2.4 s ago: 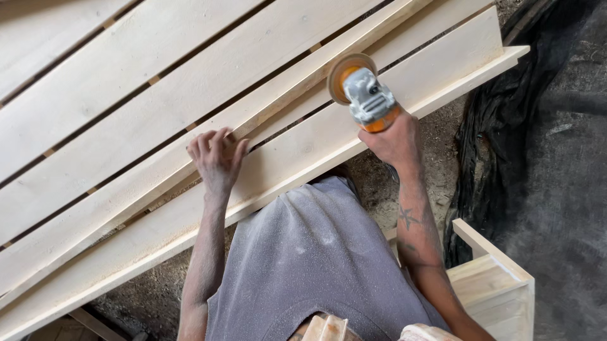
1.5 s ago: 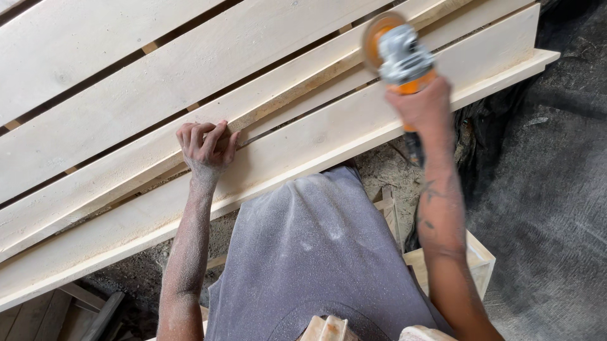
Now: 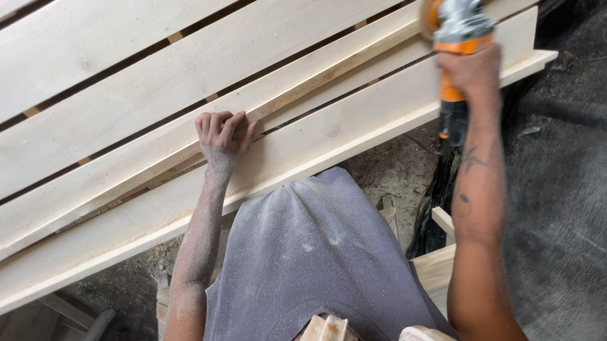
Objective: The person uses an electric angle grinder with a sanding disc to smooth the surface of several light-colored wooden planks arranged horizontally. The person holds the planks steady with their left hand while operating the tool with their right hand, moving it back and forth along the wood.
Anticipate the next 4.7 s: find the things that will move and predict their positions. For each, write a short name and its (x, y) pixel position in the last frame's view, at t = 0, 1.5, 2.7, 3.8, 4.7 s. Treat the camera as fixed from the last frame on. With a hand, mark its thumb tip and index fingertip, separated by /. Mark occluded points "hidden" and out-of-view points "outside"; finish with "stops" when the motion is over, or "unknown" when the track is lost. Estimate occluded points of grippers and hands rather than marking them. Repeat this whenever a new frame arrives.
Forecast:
orange and grey angle grinder: (461, 45) (523, 28) (497, 29) (484, 31) (565, 14)
long thin wooden strip: (242, 119) (302, 87) (304, 81) (343, 71) (343, 76)
left hand: (255, 123)/(241, 114) (316, 88)/(316, 78) (317, 82)/(316, 75) (313, 96)/(309, 89) (324, 94)/(323, 89)
right hand: (442, 63)/(452, 47) (500, 43)/(541, 29) (480, 55)/(496, 37) (473, 64)/(485, 50) (541, 39)/(559, 29)

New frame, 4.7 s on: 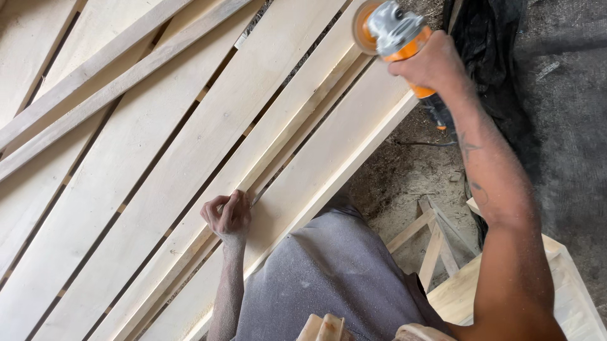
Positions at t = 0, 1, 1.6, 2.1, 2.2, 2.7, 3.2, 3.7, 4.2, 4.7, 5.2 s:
orange and grey angle grinder: (401, 44) (405, 142) (276, 223) (278, 208) (300, 183) (261, 238) (294, 195) (249, 247) (325, 163) (247, 238) (330, 154)
long thin wooden strip: (256, 170) (229, 245) stops
left hand: (244, 194)/(237, 194) (407, 177)/(392, 171) (284, 243)/(299, 232) (287, 228)/(307, 215) (310, 195)/(331, 194) (271, 259)/(289, 248) (305, 213)/(324, 218) (265, 261)/(281, 258) (340, 177)/(343, 183) (262, 256)/(277, 252) (350, 167)/(354, 167)
right hand: (392, 72)/(408, 53) (391, 161)/(404, 147) (273, 245)/(280, 232) (280, 225)/(283, 216) (295, 195)/(297, 185) (264, 258)/(269, 248) (299, 209)/(300, 200) (257, 267)/(254, 248) (326, 178)/(330, 169) (260, 257)/(257, 236) (322, 172)/(323, 160)

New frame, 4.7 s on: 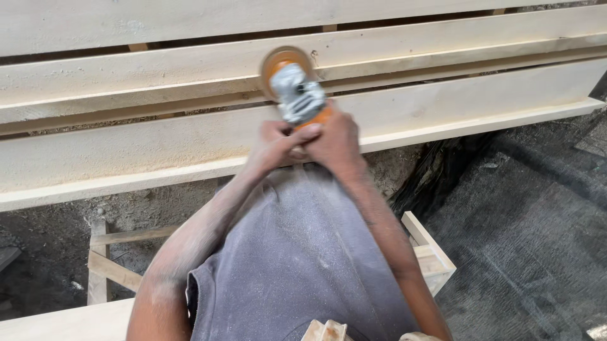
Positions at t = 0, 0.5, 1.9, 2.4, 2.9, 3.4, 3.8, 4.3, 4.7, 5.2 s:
orange and grey angle grinder: (300, 99) (459, 96) (314, 105) (396, 94) (267, 100) (373, 103) (393, 111) (225, 110) (276, 121) (414, 115)
left hand: (313, 131)/(306, 140) (474, 122)/(440, 125) (324, 134)/(321, 129) (409, 115)/(390, 127) (271, 129)/(281, 126) (381, 128)/(365, 137) (401, 139)/(374, 150) (229, 142)/(239, 141) (275, 153)/(281, 146) (424, 135)/(397, 139)
right hand: (299, 130)/(314, 106) (440, 105)/(447, 95) (299, 130)/(310, 121) (379, 109)/(390, 105) (252, 133)/(277, 122) (361, 121)/(374, 123) (374, 126)/(384, 123) (217, 136)/(239, 126) (259, 143)/(278, 139) (403, 122)/(406, 117)

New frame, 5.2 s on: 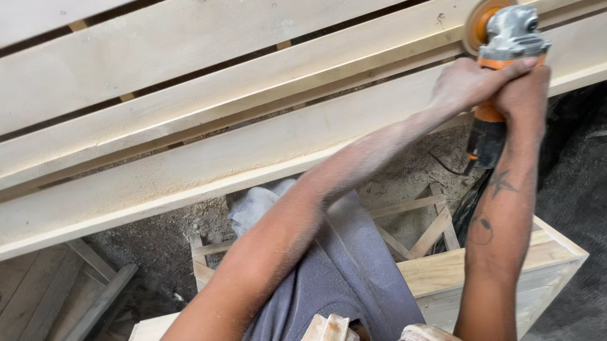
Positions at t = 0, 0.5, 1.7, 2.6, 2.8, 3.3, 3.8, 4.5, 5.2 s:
orange and grey angle grinder: (507, 53) (407, 70) (448, 85) (423, 70) (365, 80) (387, 82) (498, 67) (411, 95) (300, 117)
left hand: (527, 68)/(489, 89) (413, 95)/(396, 113) (457, 107)/(433, 123) (428, 96)/(406, 112) (373, 105)/(356, 120) (393, 108)/(374, 123) (513, 81)/(469, 98) (419, 122)/(392, 138) (310, 143)/(314, 145)
right hand: (495, 65)/(497, 59) (389, 90)/(399, 86) (423, 107)/(440, 99) (401, 90)/(411, 84) (352, 102)/(367, 99) (369, 106)/(384, 105) (477, 76)/(492, 65) (391, 117)/(406, 115) (299, 145)/(315, 145)

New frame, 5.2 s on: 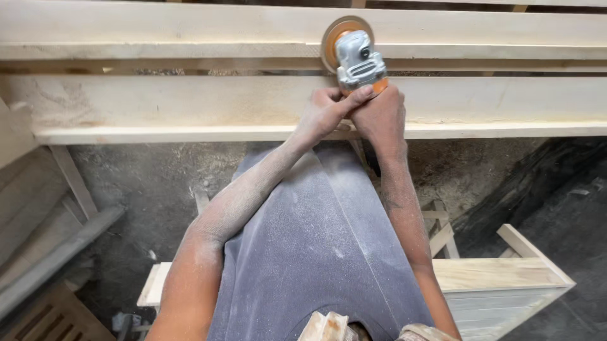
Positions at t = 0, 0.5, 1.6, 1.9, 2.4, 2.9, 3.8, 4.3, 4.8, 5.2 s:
orange and grey angle grinder: (359, 69) (403, 89) (422, 111) (446, 111) (330, 98) (330, 98) (315, 113) (238, 122) (296, 136) (223, 115)
left hand: (364, 95)/(357, 106) (406, 112)/(389, 128) (424, 138)/(396, 149) (453, 132)/(429, 140) (326, 127)/(320, 135) (325, 128)/(320, 138) (316, 145)/(310, 151) (234, 152)/(247, 156) (293, 163)/(296, 166) (212, 147)/(231, 145)
right hand: (349, 96)/(362, 103) (386, 106)/(396, 106) (400, 122)/(411, 116) (431, 118)/(436, 115) (307, 116)/(322, 118) (308, 118)/(323, 116) (289, 130)/(304, 130) (220, 146)/(239, 146) (272, 150)/(291, 148) (210, 139)/(225, 135)

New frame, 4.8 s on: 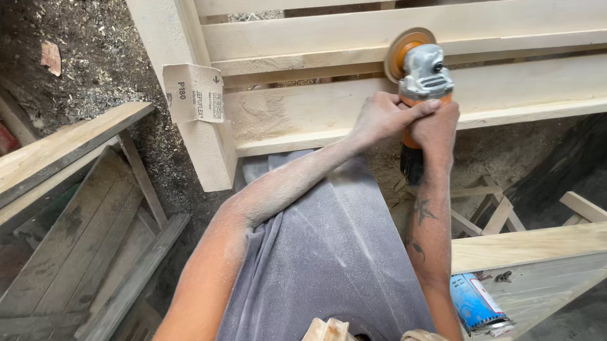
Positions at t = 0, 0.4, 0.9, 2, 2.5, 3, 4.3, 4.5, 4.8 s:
orange and grey angle grinder: (424, 83) (351, 69) (401, 65) (396, 36) (536, 52) (593, 74) (421, 54) (427, 54) (389, 56)
long thin wooden strip: (451, 46) (451, 46) (451, 46) (451, 46) outside (514, 6) (521, 22) stops
left hand: (432, 109)/(409, 121) (353, 100)/(345, 106) (405, 94)/(387, 107) outside (330, 22)/outside (428, 27)/(428, 10) (487, 108)/(462, 100) (491, 104)/(466, 101) (458, 100)/(442, 96)
right hand: (399, 101)/(414, 98) (338, 97)/(349, 93) (380, 87)/(395, 84) (374, 59)/(391, 52) (513, 64)/(527, 62) (572, 80)/(595, 66) (442, 77)/(433, 70) (458, 90)/(450, 81) (416, 83)/(414, 79)

